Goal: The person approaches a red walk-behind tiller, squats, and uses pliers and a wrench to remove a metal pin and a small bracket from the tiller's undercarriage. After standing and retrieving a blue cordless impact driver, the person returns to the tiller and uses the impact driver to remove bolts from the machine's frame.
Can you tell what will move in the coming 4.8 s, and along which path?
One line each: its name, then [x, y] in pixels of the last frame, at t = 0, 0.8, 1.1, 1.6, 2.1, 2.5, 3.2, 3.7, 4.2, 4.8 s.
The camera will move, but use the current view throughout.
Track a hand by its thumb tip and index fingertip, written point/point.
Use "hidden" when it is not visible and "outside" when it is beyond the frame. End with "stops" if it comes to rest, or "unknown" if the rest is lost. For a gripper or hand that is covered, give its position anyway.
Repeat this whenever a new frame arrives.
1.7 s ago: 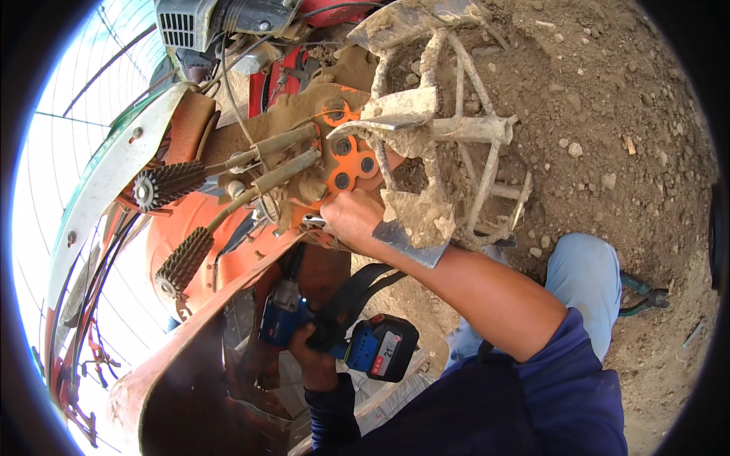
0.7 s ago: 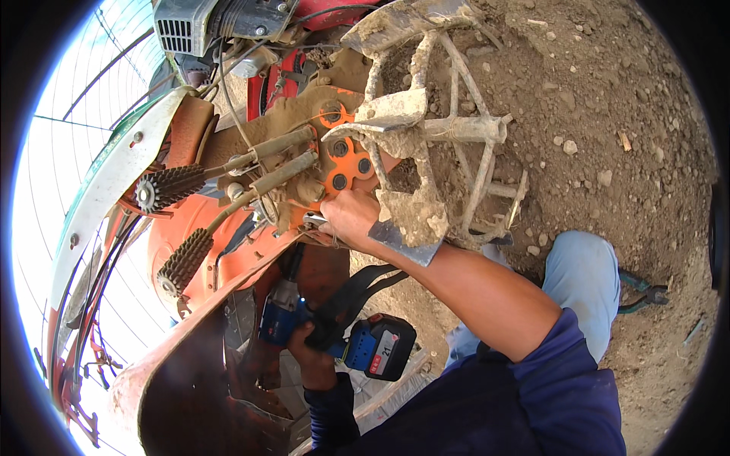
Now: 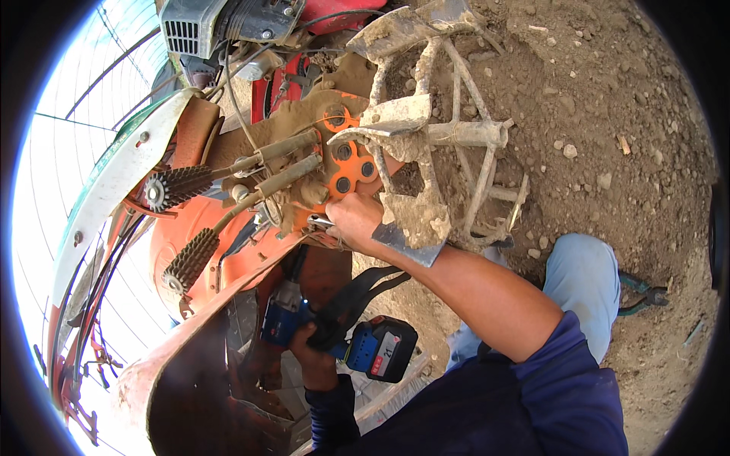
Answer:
blue cordless impact driver: [321, 334] [320, 334] [319, 335] [322, 335] [323, 333] [322, 333] [324, 333] [326, 326] [344, 318] [323, 330]
silver metal wrench: [321, 221] [322, 223] [322, 224] [321, 223] [320, 223] [319, 223] [319, 224] [293, 226] [294, 221] [318, 223]
left hand: [309, 329]/[311, 302] [307, 330]/[309, 301] [310, 331]/[313, 304] [312, 329]/[311, 302] [313, 327]/[313, 302] [313, 327]/[317, 301] [312, 327]/[318, 300] [328, 285]/[333, 264] [331, 260]/[336, 239] [311, 325]/[321, 296]
right hand: [332, 232]/[339, 217] [335, 234]/[341, 225] [334, 233]/[340, 226] [335, 232]/[341, 226] [333, 231]/[341, 222] [333, 230]/[340, 224] [336, 229]/[339, 227] [299, 230]/[305, 228] [312, 225]/[318, 221] [332, 227]/[339, 223]

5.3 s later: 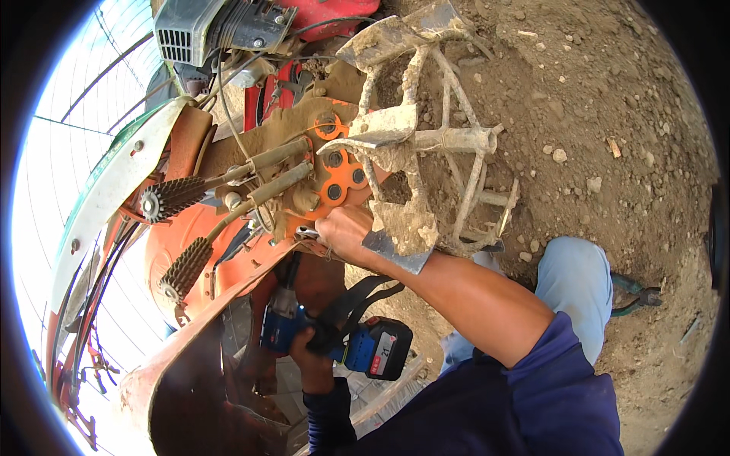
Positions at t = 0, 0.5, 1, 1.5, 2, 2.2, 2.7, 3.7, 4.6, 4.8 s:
left hand: [305, 332]/[313, 308] [300, 334]/[310, 311] [301, 335]/[312, 306] [300, 334]/[312, 309] [301, 333]/[312, 308] [305, 335]/[312, 310] [306, 335]/[312, 311] [304, 334]/[311, 310] [305, 342]/[302, 316] [307, 339]/[303, 321]

